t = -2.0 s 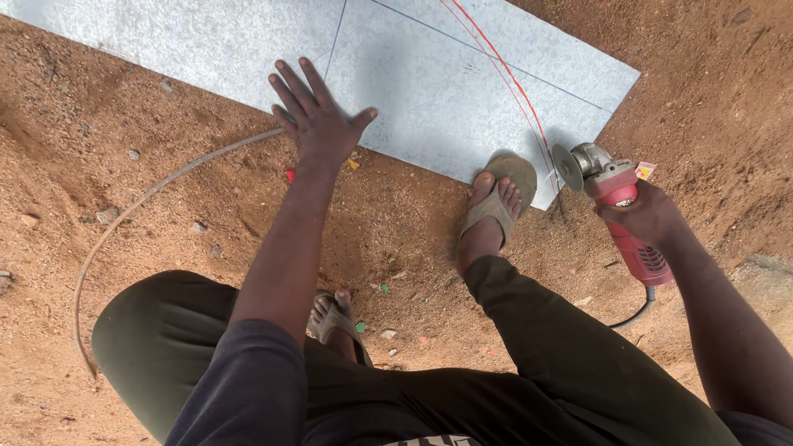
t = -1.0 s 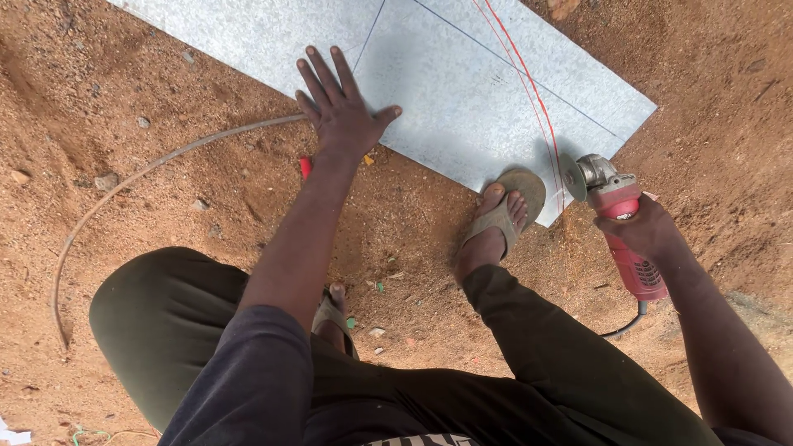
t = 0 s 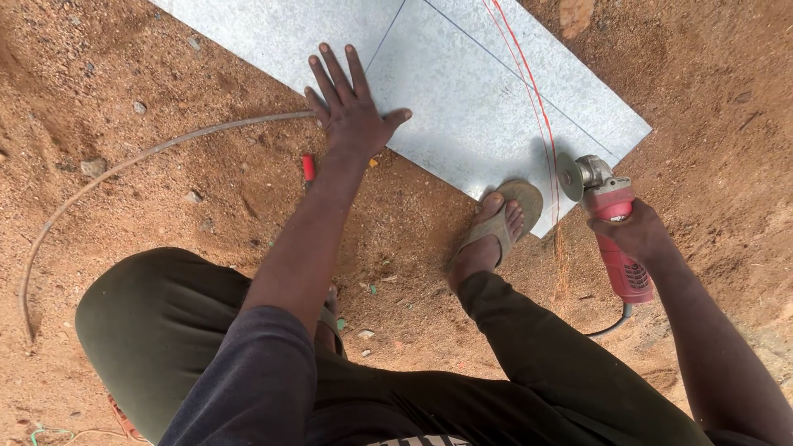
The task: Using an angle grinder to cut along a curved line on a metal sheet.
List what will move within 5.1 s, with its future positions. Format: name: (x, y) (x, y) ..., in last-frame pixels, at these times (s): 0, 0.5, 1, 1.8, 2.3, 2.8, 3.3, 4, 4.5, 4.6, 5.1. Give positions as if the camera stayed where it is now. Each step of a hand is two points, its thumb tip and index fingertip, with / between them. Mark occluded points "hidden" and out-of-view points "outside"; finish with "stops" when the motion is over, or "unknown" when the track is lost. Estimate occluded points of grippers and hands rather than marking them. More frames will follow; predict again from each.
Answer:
right hand: (591, 226)/(609, 215) (592, 222)/(611, 209) (593, 217)/(612, 203) (594, 211)/(612, 198) (599, 231)/(619, 217) (597, 230)/(618, 217) (593, 228)/(609, 215) (596, 225)/(611, 213) (594, 224)/(610, 212) (594, 224)/(610, 213) (597, 238)/(616, 228)

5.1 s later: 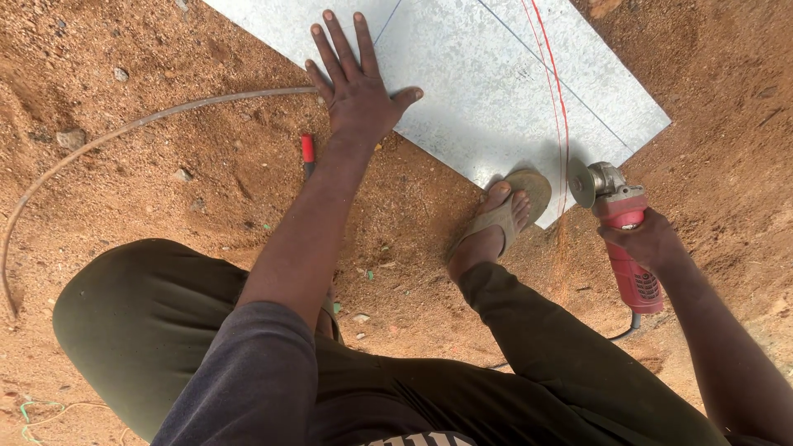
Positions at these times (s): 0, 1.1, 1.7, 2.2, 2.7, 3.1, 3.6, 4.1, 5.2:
right hand: (601, 234)/(620, 224) (600, 234)/(625, 219) (603, 216)/(626, 199) (605, 190)/(631, 169) (609, 191)/(629, 168) (607, 194)/(625, 175) (604, 194)/(627, 174) (603, 196)/(620, 177) (605, 206)/(621, 188)

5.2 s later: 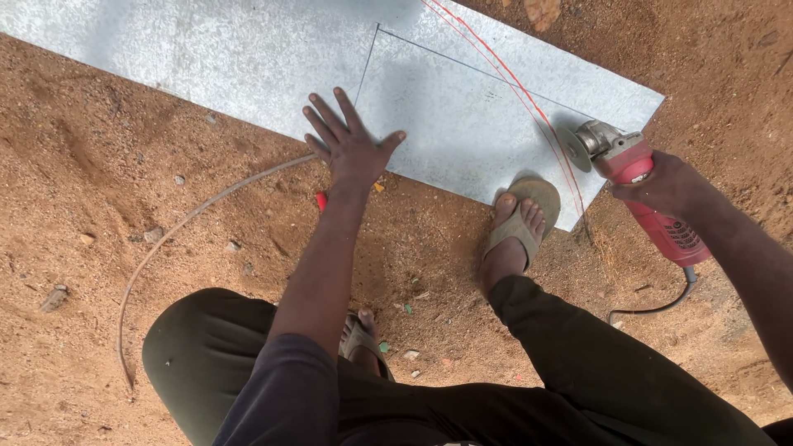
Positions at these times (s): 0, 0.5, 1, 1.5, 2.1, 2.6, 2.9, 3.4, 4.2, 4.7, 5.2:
right hand: (614, 195)/(630, 172) (608, 196)/(623, 176) (618, 181)/(641, 152) (614, 182)/(632, 159) (611, 179)/(627, 157) (608, 174)/(622, 152) (606, 170)/(623, 152) (606, 167)/(624, 148) (608, 159)/(628, 136) (606, 155)/(625, 130) (611, 163)/(629, 142)

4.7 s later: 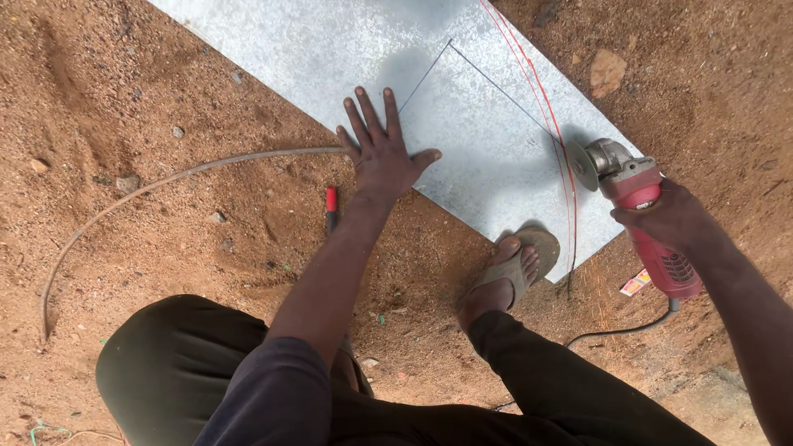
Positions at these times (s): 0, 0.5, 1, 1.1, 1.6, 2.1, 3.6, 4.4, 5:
right hand: (617, 215)/(636, 195) (618, 224)/(636, 207) (620, 232)/(637, 216) (620, 233)/(638, 217) (616, 230)/(634, 211) (616, 227)/(636, 209) (616, 219)/(632, 202) (621, 246)/(638, 228) (623, 243)/(640, 225)

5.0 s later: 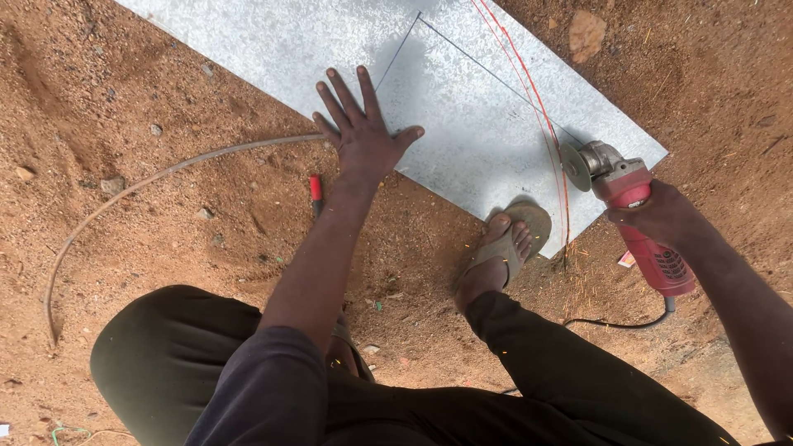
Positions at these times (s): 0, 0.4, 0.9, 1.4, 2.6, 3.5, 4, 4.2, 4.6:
left hand: (424, 129)/(357, 68) (424, 128)/(358, 68) (403, 126)/(344, 64) (369, 86)/(289, 21) (374, 88)/(296, 21) (373, 91)/(297, 25) (375, 92)/(299, 27) stops
right hand: (611, 219)/(627, 200) (607, 204)/(623, 187) (609, 180)/(631, 161) (603, 177)/(623, 157) (603, 168)/(620, 152) (600, 159)/(616, 146) (599, 153)/(620, 137) (599, 150)/(621, 134) (600, 145)/(620, 128)

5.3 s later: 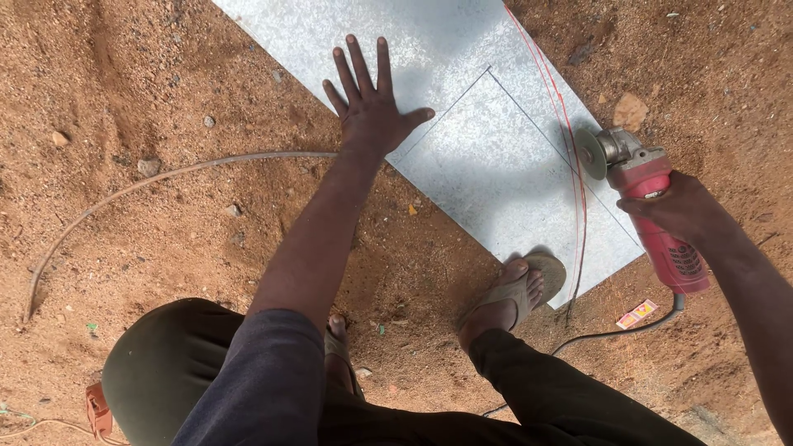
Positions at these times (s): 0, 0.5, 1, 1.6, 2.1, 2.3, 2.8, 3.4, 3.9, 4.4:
right hand: (623, 207)/(641, 196) (625, 205)/(641, 192) (625, 201)/(645, 189) (627, 194)/(647, 182) (628, 186)/(648, 172) (627, 184)/(647, 171) (628, 181)/(650, 167) (628, 177)/(650, 161) (627, 173)/(649, 158) (629, 168)/(650, 151)

